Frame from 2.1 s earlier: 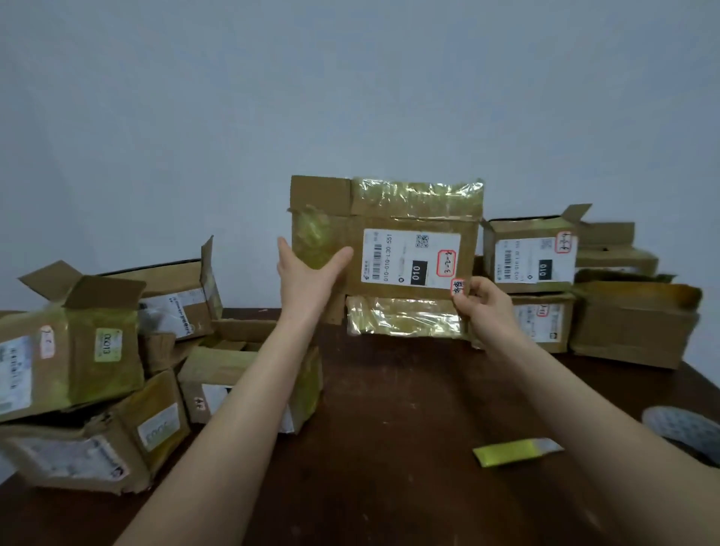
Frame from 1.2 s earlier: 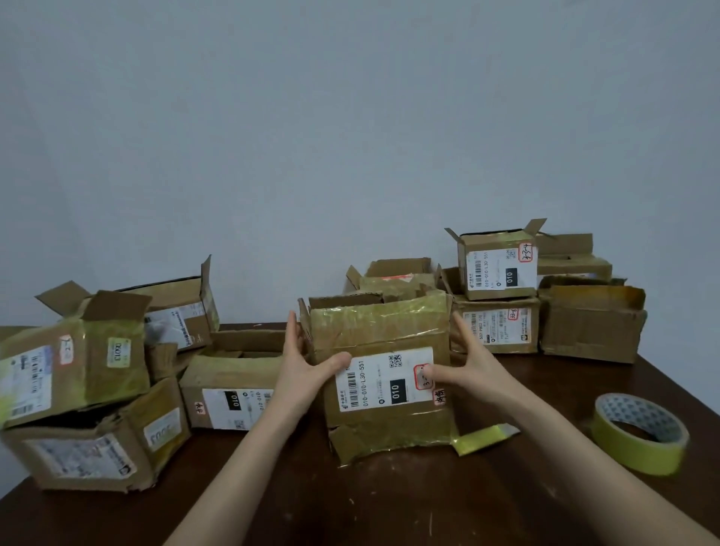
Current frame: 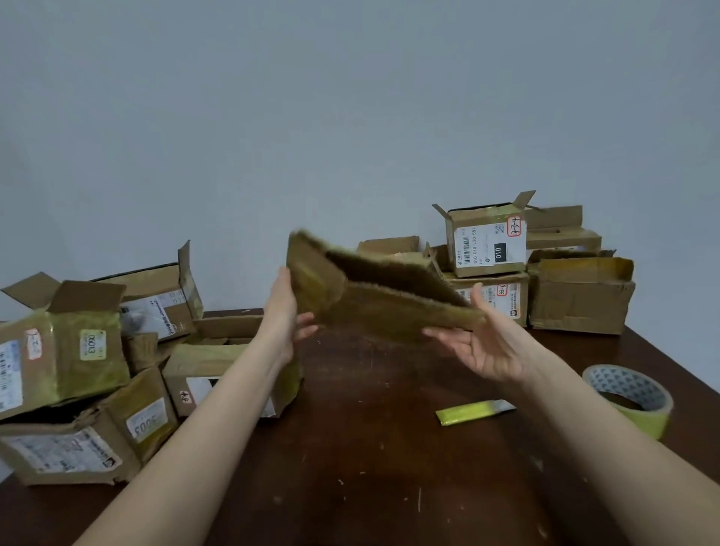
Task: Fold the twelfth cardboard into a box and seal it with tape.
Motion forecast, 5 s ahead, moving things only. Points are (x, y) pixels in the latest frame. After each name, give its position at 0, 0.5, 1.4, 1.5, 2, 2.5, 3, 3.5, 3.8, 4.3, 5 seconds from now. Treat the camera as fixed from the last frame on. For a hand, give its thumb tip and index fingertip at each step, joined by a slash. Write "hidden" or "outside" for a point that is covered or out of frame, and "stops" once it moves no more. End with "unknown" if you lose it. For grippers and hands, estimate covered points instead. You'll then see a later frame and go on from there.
small taped cardboard box with white label: (377, 295) (358, 349) (379, 340) (383, 341) (388, 339) (388, 353) (386, 349) (391, 349) (387, 350) (392, 316) (389, 357)
left hand: (282, 265)/(304, 280) (268, 307)/(280, 291) (329, 297)/(325, 282) (328, 305)/(311, 265) (356, 294)/(344, 282) (353, 297)/(343, 287) (346, 308)/(335, 291) (395, 341)/(371, 278) (398, 347)/(403, 282) (394, 312)/(403, 247) (400, 349)/(413, 287)
right hand: (468, 287)/(436, 316) (414, 307)/(412, 320) (416, 319)/(435, 289) (405, 326)/(442, 270) (400, 304)/(404, 278) (402, 323)/(404, 300) (394, 328)/(396, 301) (391, 332)/(396, 306) (395, 326)/(400, 301) (461, 311)/(459, 331) (455, 378)/(463, 355)

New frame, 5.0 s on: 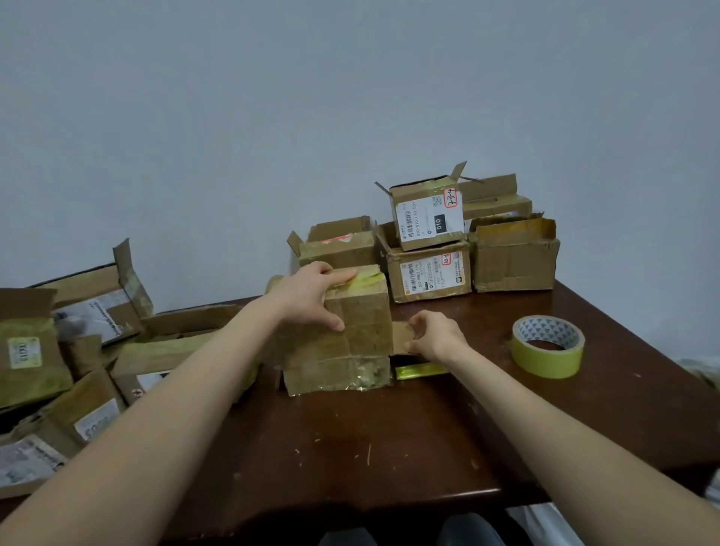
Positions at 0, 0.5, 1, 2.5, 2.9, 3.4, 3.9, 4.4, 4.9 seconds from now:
small taped cardboard box with white label: (338, 332) (358, 348) (353, 350) (352, 344) (347, 342) (347, 342) (347, 342) (354, 341) (355, 343)
yellow tape roll: (547, 346) (547, 346) (547, 346) (368, 273) (346, 284) (363, 262) (350, 280) (347, 281) (404, 272)
left hand: (346, 323)/(355, 264) (374, 346)/(374, 286) (351, 342)/(332, 294) (312, 283)/(321, 273) (317, 266)/(321, 275) (273, 269)/(278, 283) (287, 325)/(294, 332) (342, 332)/(324, 289) (337, 332)/(324, 291)
right hand: (403, 345)/(410, 323) (385, 275)/(379, 261) (346, 328)/(359, 294) (361, 239)/(353, 239) (316, 262)/(328, 251) (330, 248)/(334, 235) (324, 267)/(330, 259) (341, 274)/(349, 257) (371, 259)/(373, 253)

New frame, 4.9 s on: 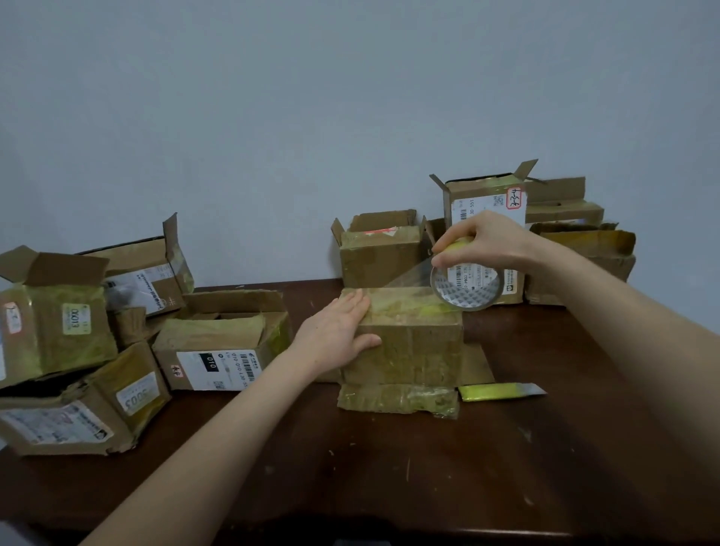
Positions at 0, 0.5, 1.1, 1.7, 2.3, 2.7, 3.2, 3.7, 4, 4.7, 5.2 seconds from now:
small taped cardboard box with white label: (402, 347) (405, 345) (406, 347) (395, 339) (393, 334) (391, 334) (392, 334) (388, 331) stops
yellow tape roll: (466, 277) (469, 278) (516, 312) (500, 338) (529, 341) (524, 348) (521, 347) (512, 358) (518, 350) (507, 357) (506, 356)
yellow utility knife: (502, 391) (502, 391) (502, 391) (502, 391) (502, 391) (502, 391) (514, 400) (465, 273) (463, 309) (458, 330) (459, 331)
left hand: (382, 332)/(369, 286) (431, 338)/(411, 283) (424, 340)/(419, 291) (472, 329)/(462, 282) (450, 331)/(452, 286) (448, 331)/(451, 292) (498, 400)/(493, 378) (460, 277)/(452, 289) (457, 305)/(453, 321) (456, 326)/(443, 338) (459, 327)/(447, 342)
right hand: (430, 259)/(431, 252) (441, 240)/(442, 240) (489, 272)/(496, 286) (488, 315)/(494, 326) (506, 316)/(523, 330) (505, 322)/(522, 341) (503, 323)/(519, 337) (488, 325)/(510, 342) (504, 327)/(509, 333) (501, 334)/(500, 322) (500, 326)/(499, 333)

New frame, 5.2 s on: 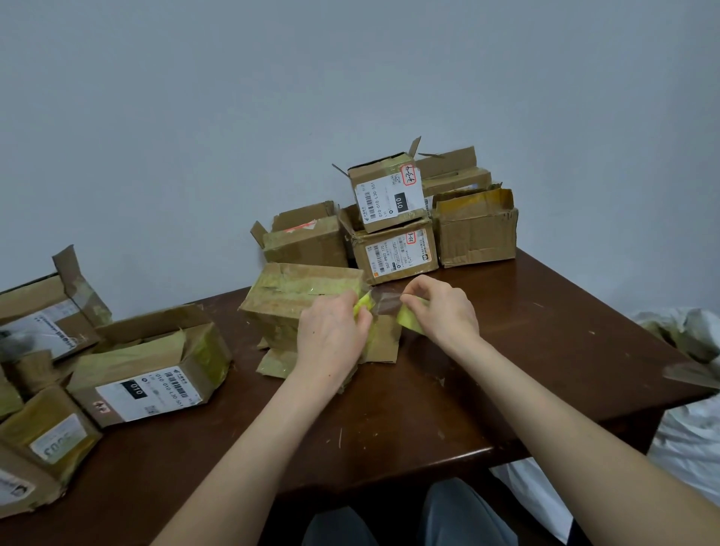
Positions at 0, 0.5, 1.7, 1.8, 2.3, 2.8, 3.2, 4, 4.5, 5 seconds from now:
small taped cardboard box with white label: (302, 315) (312, 314) (320, 306) (320, 306) (320, 306) (311, 313) (311, 311) (283, 247) (305, 307) (308, 307)
yellow tape roll: (413, 316) (408, 318) (470, 283) (470, 282) (463, 275) (502, 309) stops
yellow utility knife: (363, 303) (369, 296) (413, 348) stops
left hand: (364, 299)/(355, 315) (365, 291)/(359, 303) (461, 263)/(461, 253) (456, 254)/(457, 254) (443, 252)/(439, 264) (294, 260)/(283, 255) (297, 274)/(278, 290) (246, 282)/(219, 253) (256, 344)/(253, 347) (280, 320)/(262, 278)
right hand: (403, 291)/(404, 297) (403, 293)/(402, 299) (465, 256)/(463, 260) (465, 255)/(464, 256) (448, 263)/(455, 244) (323, 275)/(345, 251) (340, 267)/(371, 257) (341, 275)/(343, 250) (374, 305)/(371, 301) (309, 296)/(317, 250)

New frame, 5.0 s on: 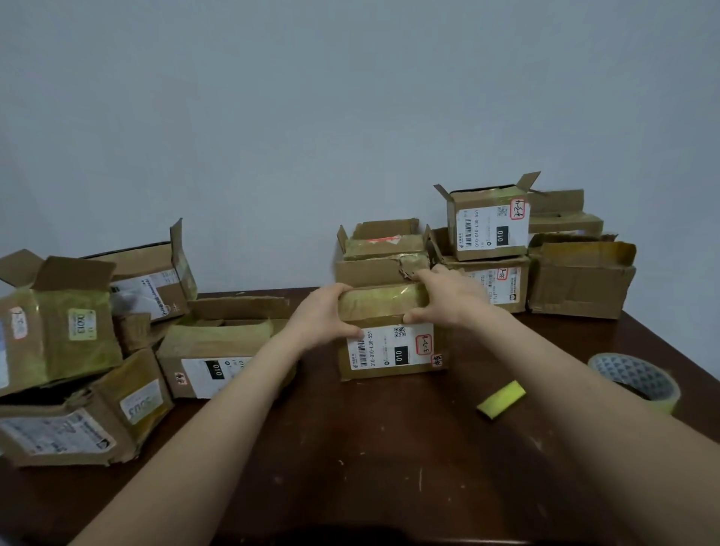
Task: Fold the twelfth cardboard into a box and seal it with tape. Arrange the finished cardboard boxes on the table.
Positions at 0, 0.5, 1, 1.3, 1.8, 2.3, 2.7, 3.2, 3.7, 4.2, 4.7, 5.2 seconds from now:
small taped cardboard box with white label: (390, 326) (391, 324) (391, 323) (389, 321) (389, 319) (352, 257) (313, 241) (276, 196) (231, 184) (215, 255) (198, 220) (198, 220)
long brown cardboard box with open flaps: (141, 284) (141, 284) (141, 284) (141, 284) (141, 284) (141, 284) (141, 284) (141, 284) (141, 284) (141, 284) (141, 284) (130, 237)
left hand: (364, 335)/(351, 288) (349, 318)/(369, 305) (350, 299)/(360, 298) (342, 289)/(351, 291) (325, 285)/(311, 278) (281, 233)/(271, 218) (252, 233)/(230, 227) (212, 172)/(208, 172) (174, 180)/(188, 176) (178, 245)/(185, 248) (135, 204)/(136, 202) (90, 219)/(71, 184)
right hand: (399, 316)/(412, 270) (393, 304)/(418, 311) (417, 285)/(425, 285) (417, 279)/(427, 285) (441, 285)/(447, 284) (417, 240)/(407, 250) (376, 228)/(367, 239) (336, 195)/(330, 198) (286, 193)/(280, 188) (260, 259)/(264, 259) (160, 206)/(195, 225) (200, 217)/(189, 210)

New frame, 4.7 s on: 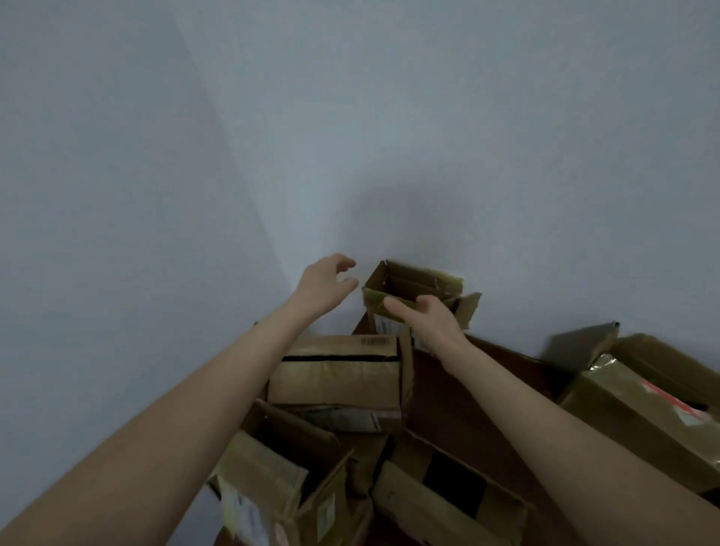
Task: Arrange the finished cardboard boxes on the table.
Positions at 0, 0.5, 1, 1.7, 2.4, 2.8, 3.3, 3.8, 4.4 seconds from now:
long brown cardboard box with open flaps: (338, 379) (357, 355) (436, 354) (505, 353) (532, 403) (533, 384) (528, 355) (535, 357) (533, 361)
left hand: (355, 277)/(352, 259) (327, 359)/(303, 288) (386, 268)/(385, 275) (435, 362)/(450, 368) (462, 353)/(461, 355) (455, 335)/(464, 339) (461, 306)/(460, 313) (483, 326)/(489, 306) (444, 362)/(453, 347)
right hand: (387, 297)/(412, 296) (445, 358)/(436, 354) (561, 366)/(547, 345) (597, 386)/(595, 372) (627, 435)/(619, 421) (621, 410)/(618, 407) (613, 377)/(601, 370) (585, 358)/(603, 326) (453, 410)/(464, 379)

